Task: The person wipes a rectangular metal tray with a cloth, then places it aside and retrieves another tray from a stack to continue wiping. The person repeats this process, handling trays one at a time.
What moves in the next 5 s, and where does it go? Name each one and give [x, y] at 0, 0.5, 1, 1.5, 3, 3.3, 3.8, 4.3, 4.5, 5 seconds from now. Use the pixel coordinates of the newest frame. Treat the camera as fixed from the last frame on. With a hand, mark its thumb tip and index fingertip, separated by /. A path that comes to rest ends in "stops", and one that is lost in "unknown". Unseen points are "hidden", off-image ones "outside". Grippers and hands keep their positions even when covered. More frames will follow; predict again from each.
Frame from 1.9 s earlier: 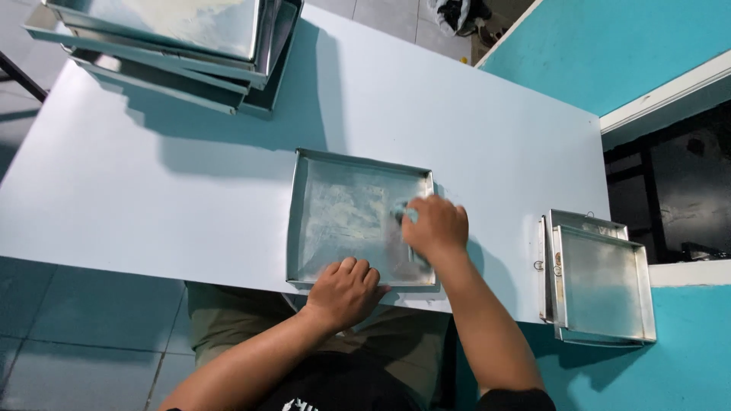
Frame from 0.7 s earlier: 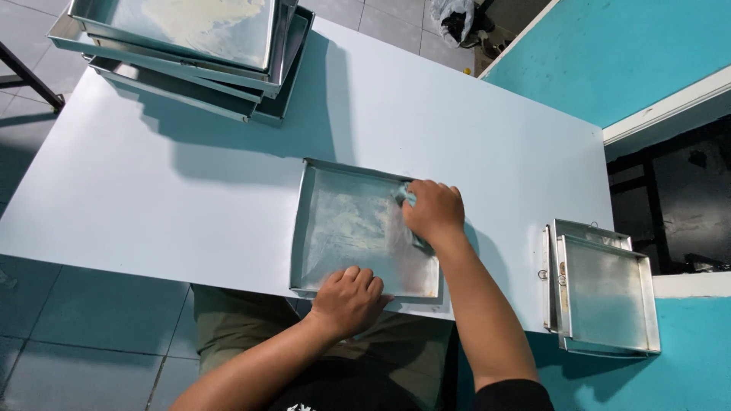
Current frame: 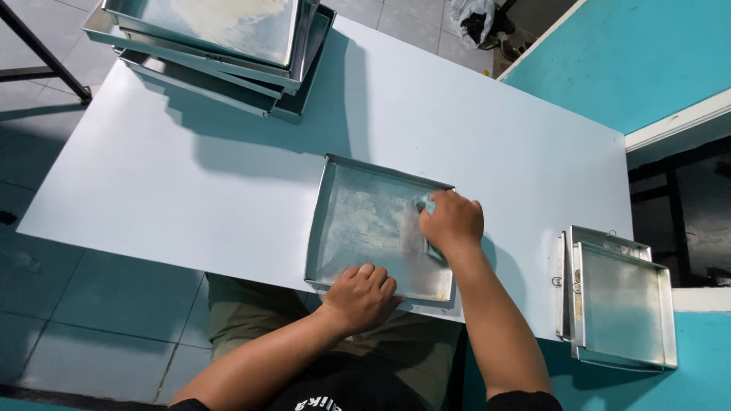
blue-green cloth: [427, 209] [409, 280] [425, 204] [408, 264] [412, 261] [414, 254] [416, 239] [425, 204] [403, 194] [338, 175]
right hand: [426, 211]/[433, 203] [410, 287]/[411, 277] [426, 205]/[426, 195] [410, 269]/[408, 261] [413, 266]/[408, 258] [417, 260]/[413, 249] [423, 245]/[411, 237] [432, 207]/[425, 198] [410, 198]/[404, 188] [344, 177]/[345, 179]

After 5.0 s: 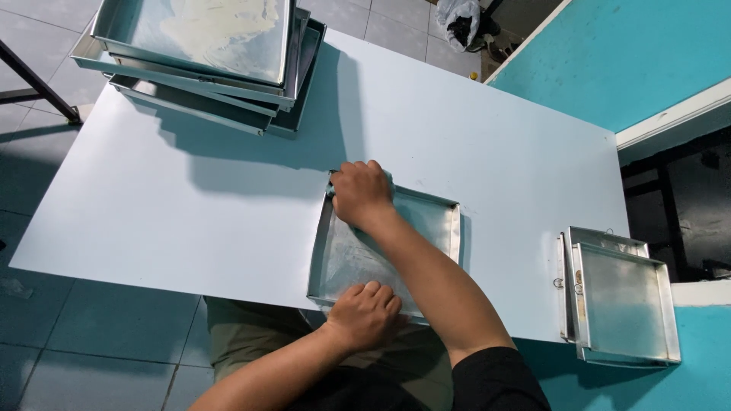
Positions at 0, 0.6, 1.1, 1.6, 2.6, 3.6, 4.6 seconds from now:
blue-green cloth: [336, 190] [411, 204] [424, 242] [418, 255] [407, 290] [422, 298] [420, 238]
left hand: [407, 313]/[389, 311] [410, 312]/[386, 307] [413, 314]/[386, 307] [404, 315]/[388, 310] [369, 312]/[360, 305] stops
right hand: [342, 192]/[343, 194] [420, 208]/[406, 203] [430, 245]/[418, 241] [425, 257]/[420, 250] [414, 299]/[407, 290] [429, 305]/[422, 296] [423, 240]/[419, 231]

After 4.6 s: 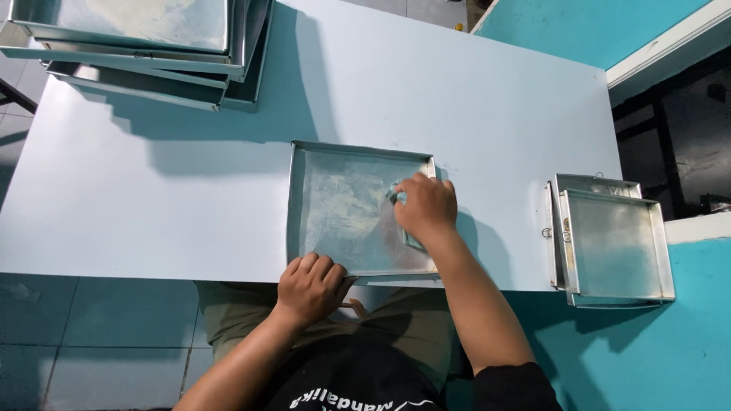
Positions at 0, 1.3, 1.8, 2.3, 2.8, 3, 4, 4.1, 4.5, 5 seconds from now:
blue-green cloth: [399, 201] [396, 234] [392, 178] [399, 210] [401, 184] [391, 176] [388, 219] [388, 228] stops
left hand: [348, 274]/[335, 276] [353, 275]/[341, 275] [349, 273]/[339, 275] [352, 272]/[341, 274] [354, 274]/[340, 275] [351, 274]/[339, 278] [361, 274]/[337, 277] [361, 276]/[339, 278] [349, 283]/[344, 279] [378, 277]/[359, 278]
right hand: [402, 203]/[398, 194] [398, 243]/[395, 232] [389, 179]/[394, 166] [402, 210]/[401, 202] [405, 184]/[402, 174] [394, 176]/[391, 167] [387, 235]/[391, 210] [387, 245]/[390, 221] [377, 250]/[387, 219] [385, 256]/[389, 223]

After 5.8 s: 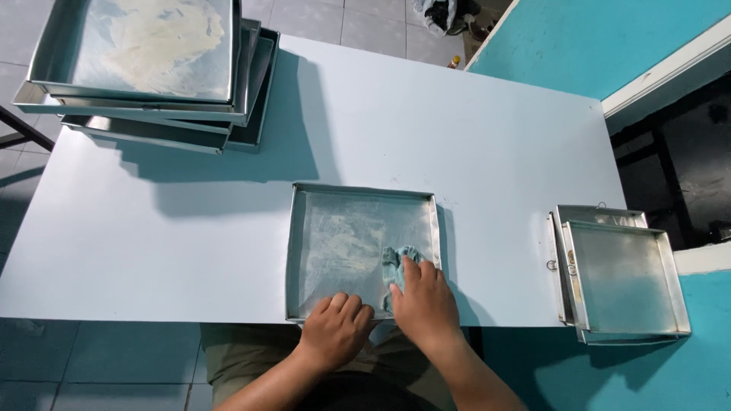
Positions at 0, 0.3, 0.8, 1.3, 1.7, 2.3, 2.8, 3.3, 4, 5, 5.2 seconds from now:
blue-green cloth: [397, 265] [400, 221] [390, 277] [390, 221] [389, 270] [391, 255] [396, 216] [388, 276] [386, 254] [378, 225] [404, 236]
right hand: [392, 288]/[407, 257] [400, 226]/[412, 211] [400, 301]/[393, 272] [404, 237]/[388, 216] [407, 286]/[388, 264] [404, 276]/[391, 253] [405, 233]/[398, 209] [401, 298]/[392, 271] [395, 271]/[388, 246] [394, 240]/[376, 220] [421, 243]/[402, 225]

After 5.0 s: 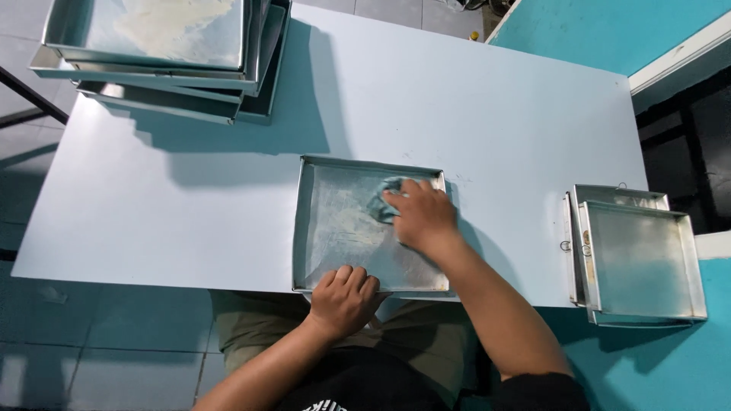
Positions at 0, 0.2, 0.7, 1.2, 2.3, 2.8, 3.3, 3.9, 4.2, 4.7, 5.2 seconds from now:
blue-green cloth: [386, 201] [413, 212] [341, 186] [398, 191] [395, 209] [402, 208] [400, 240] [400, 200] [399, 242] [399, 204] [401, 238]
right hand: [403, 216]/[384, 196] [430, 219]/[410, 202] [362, 191]/[339, 178] [419, 190]/[394, 183] [410, 223]/[397, 203] [413, 218]/[405, 200] [400, 254]/[409, 229] [404, 187]/[416, 180] [401, 251]/[413, 229] [404, 185]/[417, 179] [404, 240]/[413, 223]

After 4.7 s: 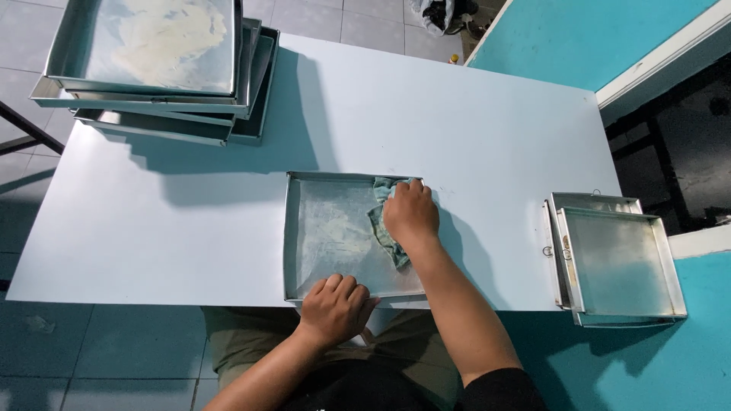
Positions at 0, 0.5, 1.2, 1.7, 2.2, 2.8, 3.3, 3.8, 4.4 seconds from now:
blue-green cloth: [386, 216] [389, 248] [386, 259] [384, 219] [383, 246] [375, 249] [370, 214] [378, 249] [368, 255]
right hand: [390, 197]/[403, 191] [392, 250]/[400, 234] [389, 263]/[401, 252] [387, 204]/[396, 196] [386, 238]/[398, 229] [369, 264]/[372, 247] [366, 199]/[373, 189] [377, 256]/[373, 250] [376, 268]/[370, 261]

